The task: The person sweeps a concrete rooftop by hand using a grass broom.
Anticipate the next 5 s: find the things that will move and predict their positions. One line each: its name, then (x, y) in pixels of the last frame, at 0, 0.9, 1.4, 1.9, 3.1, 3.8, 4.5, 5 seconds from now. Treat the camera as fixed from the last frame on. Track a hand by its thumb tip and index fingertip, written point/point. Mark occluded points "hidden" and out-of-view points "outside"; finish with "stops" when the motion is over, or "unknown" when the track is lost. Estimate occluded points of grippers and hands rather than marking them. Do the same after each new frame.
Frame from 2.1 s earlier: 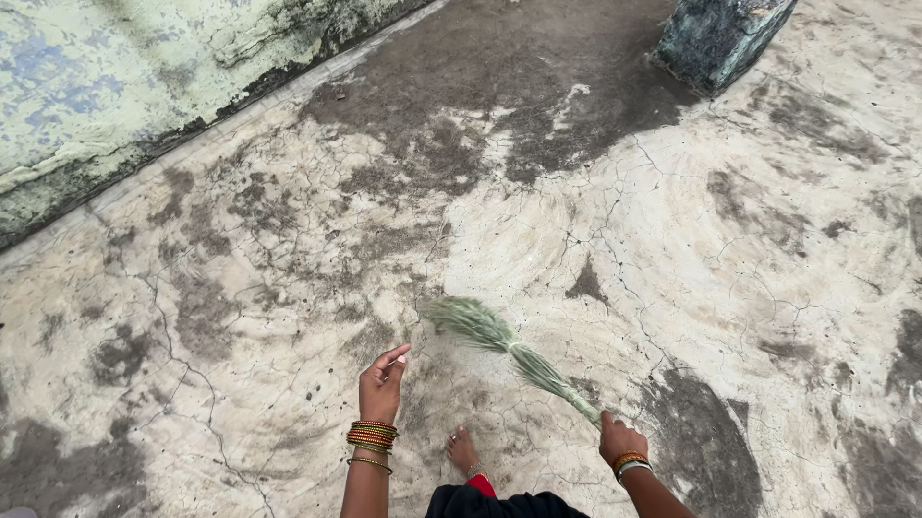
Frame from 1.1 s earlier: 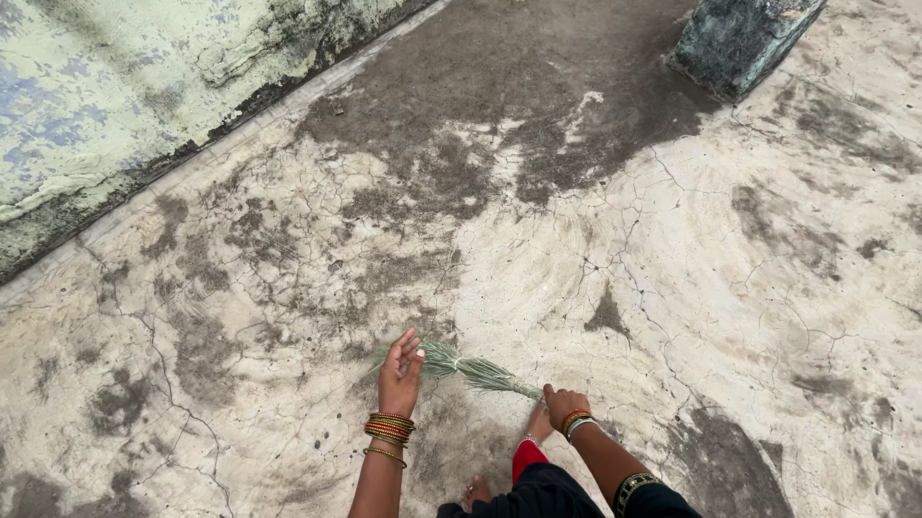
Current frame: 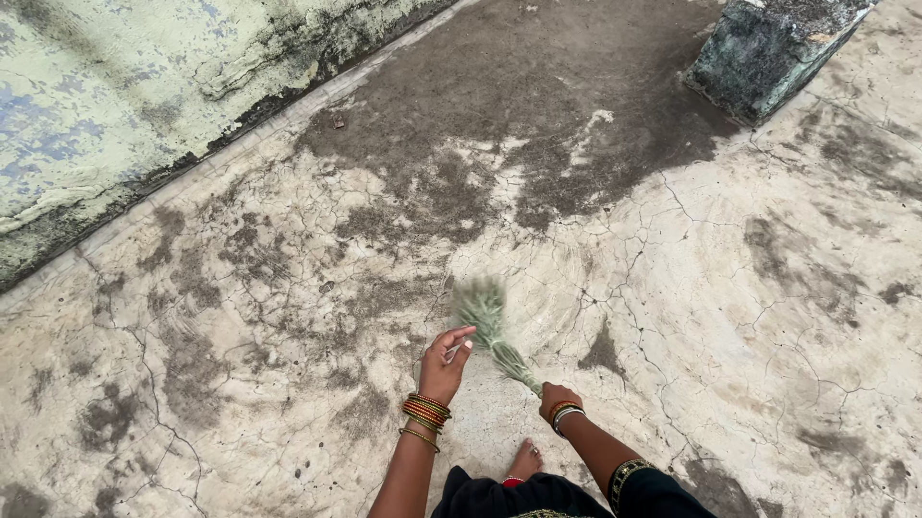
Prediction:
green grass broom: (494, 338) (718, 301) (569, 252) (521, 224) (520, 171) (718, 152) (566, 114) (681, 84)
left hand: (471, 343)/(474, 330) (552, 260)/(558, 252) (521, 207)/(523, 194) (473, 184)/(478, 177) (535, 116)/(538, 111) (578, 84)/(580, 79) (589, 50)/(594, 45) (587, 39)/(590, 37)
right hand: (546, 401)/(548, 393) (721, 369)/(731, 373) (578, 308)/(583, 308) (590, 279)/(593, 267) (586, 199)/(591, 192) (702, 186)/(715, 198) (620, 142)/(623, 140) (685, 125)/(695, 130)

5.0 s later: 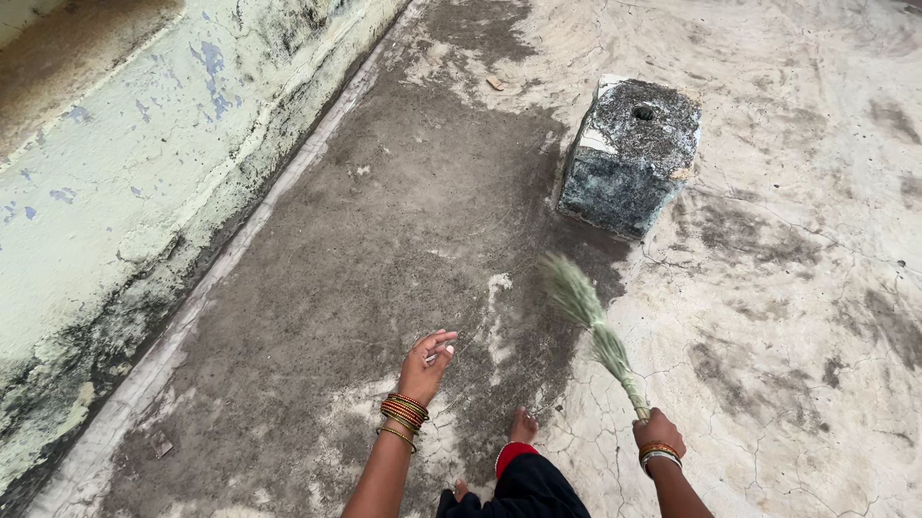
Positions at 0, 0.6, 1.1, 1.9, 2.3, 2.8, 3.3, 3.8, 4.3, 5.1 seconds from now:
green grass broom: (598, 328) (539, 297) (525, 276) (610, 251) (460, 251) (455, 194) (511, 137) (410, 164) (507, 93) (417, 148)
left hand: (451, 349)/(454, 336) (478, 276)/(478, 265) (500, 250)/(499, 236) (490, 217)/(491, 206) (456, 196)/(457, 186) (411, 169)/(413, 161) (389, 140)/(390, 133) (393, 102)/(394, 97) (413, 87)/(414, 83) (419, 59)/(420, 55)
right hand: (632, 418)/(647, 418) (567, 347)/(574, 342) (601, 335)/(605, 323) (618, 292)/(627, 294) (521, 280)/(519, 275) (523, 233)/(524, 223) (520, 175)/(528, 177) (473, 171)/(471, 170) (537, 133)/(545, 129) (473, 153)/(472, 154)

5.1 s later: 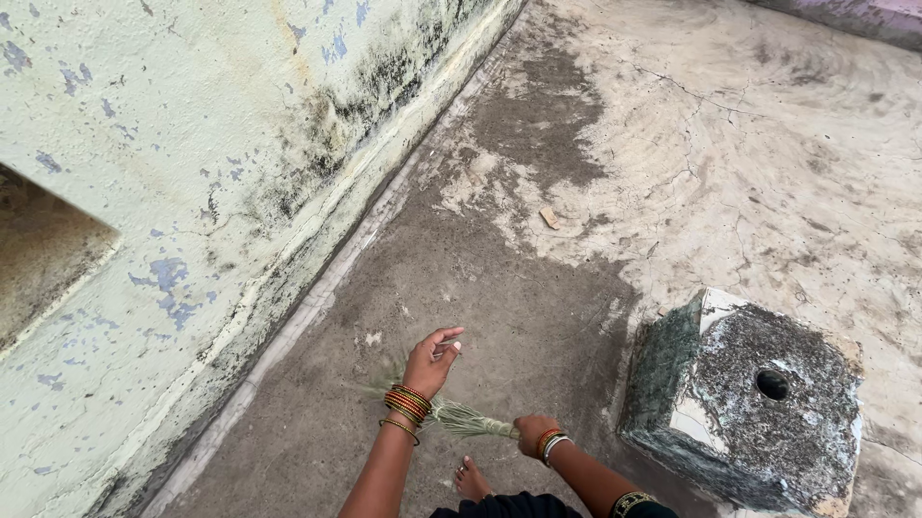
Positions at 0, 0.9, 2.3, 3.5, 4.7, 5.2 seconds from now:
green grass broom: (442, 411) (572, 250) (533, 157) (499, 64) (460, 87) (433, 117)
left hand: (459, 346)/(461, 330) (402, 263)/(405, 253) (443, 147)/(445, 145) (375, 71)/(379, 71) (362, 119)/(360, 120) (365, 153)/(361, 156)
right hand: (523, 440)/(522, 431) (583, 290)/(597, 291) (557, 194)/(563, 193) (517, 99)/(531, 102) (513, 84)/(516, 83) (464, 121)/(471, 123)

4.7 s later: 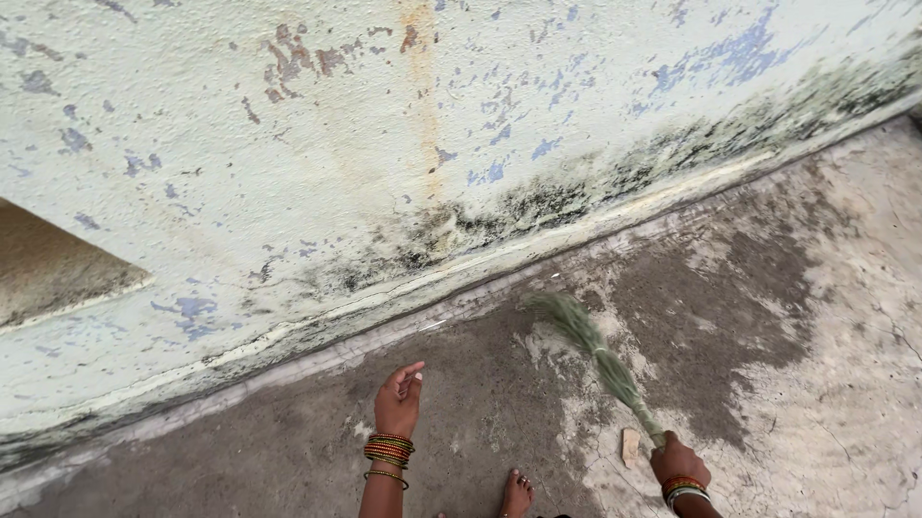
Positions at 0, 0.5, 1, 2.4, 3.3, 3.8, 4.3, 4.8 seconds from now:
green grass broom: (601, 358) (544, 349) (425, 324) (351, 256) (191, 320) (235, 306) (246, 372) (444, 407)
left hand: (417, 377)/(421, 366) (391, 410)/(391, 397) (368, 358)/(367, 344) (198, 387)/(196, 377) (176, 468)/(172, 463) outside (446, 492)/(439, 501) (523, 435)/(515, 445)
right hand: (650, 448)/(662, 436) (564, 401)/(573, 401) (519, 349)/(518, 335) (404, 269)/(408, 273) (251, 319)/(248, 315) (288, 311)/(299, 305) (303, 332)/(308, 327) (443, 320)/(436, 324)

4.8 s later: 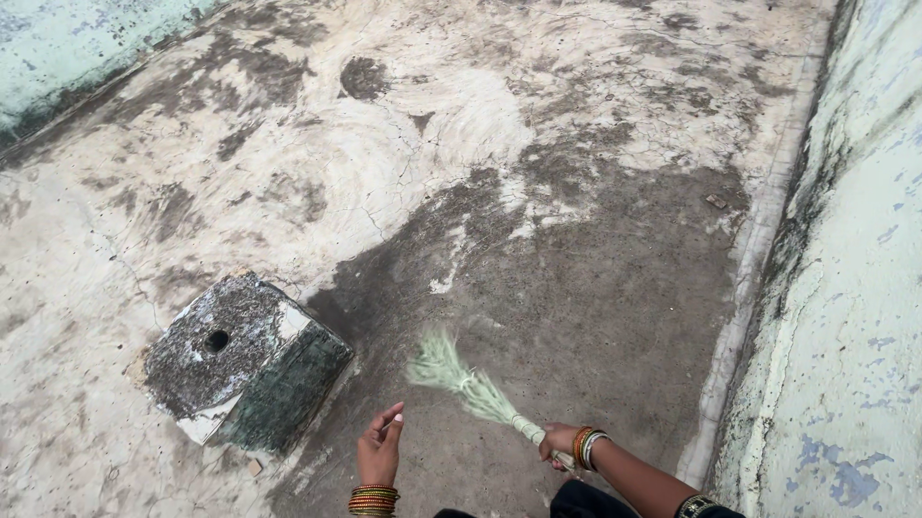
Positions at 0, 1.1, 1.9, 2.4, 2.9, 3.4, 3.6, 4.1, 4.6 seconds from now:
green grass broom: (473, 387) (583, 335) (539, 368) (566, 285) (405, 376) (541, 242) (553, 207) (377, 238) (515, 196)
left hand: (398, 418)/(399, 407) (436, 432)/(434, 420) (484, 381)/(478, 368) (483, 361)/(476, 349) (466, 295)/(462, 284) (400, 258)/(399, 252) (401, 253)/(400, 246) (393, 231)/(392, 225) (412, 196)/(412, 192)
right hand: (537, 456)/(538, 447) (605, 406)/(590, 390) (611, 407)/(598, 398) (590, 364)/(579, 358) (494, 387)/(480, 393) (565, 290)/(565, 294) (532, 261)/(535, 259) (441, 274)/(428, 273) (545, 231)/(543, 231)

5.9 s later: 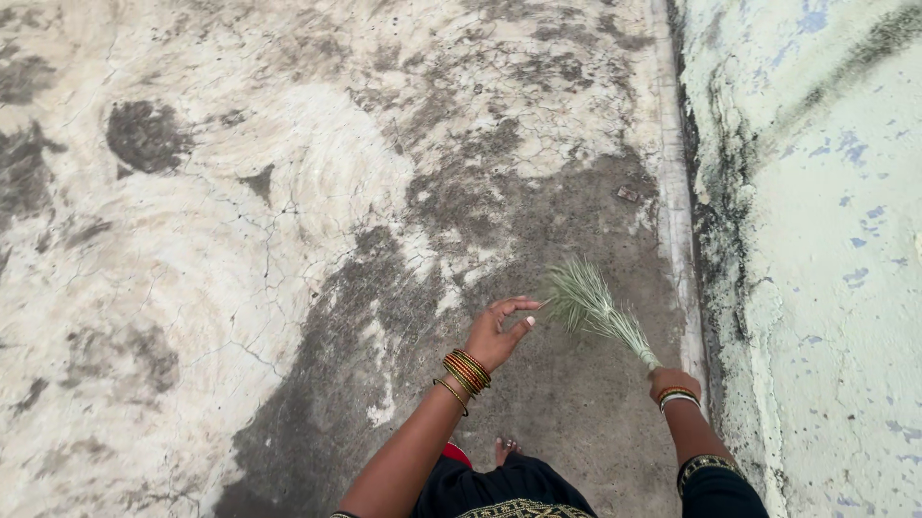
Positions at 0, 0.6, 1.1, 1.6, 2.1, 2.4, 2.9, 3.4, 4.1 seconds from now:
green grass broom: (602, 314) (655, 472) (531, 314) (606, 317) (615, 361) (592, 243) (654, 311) (669, 341) (653, 222)
left hand: (533, 325)/(535, 307) (512, 285)/(522, 277) (494, 275)/(505, 269) (505, 267)/(516, 265) (529, 232)/(538, 238) (531, 208)/(538, 212) (584, 192)/(591, 193) (576, 175)/(581, 177) (574, 171)/(578, 176)
right hand: (655, 386)/(650, 375) (587, 491)/(602, 496) (487, 329)/(492, 337) (553, 396)/(569, 403) (556, 369)/(556, 371) (562, 291)/(559, 297) (622, 383)/(643, 390) (625, 329)/(626, 333) (623, 302)/(648, 304)

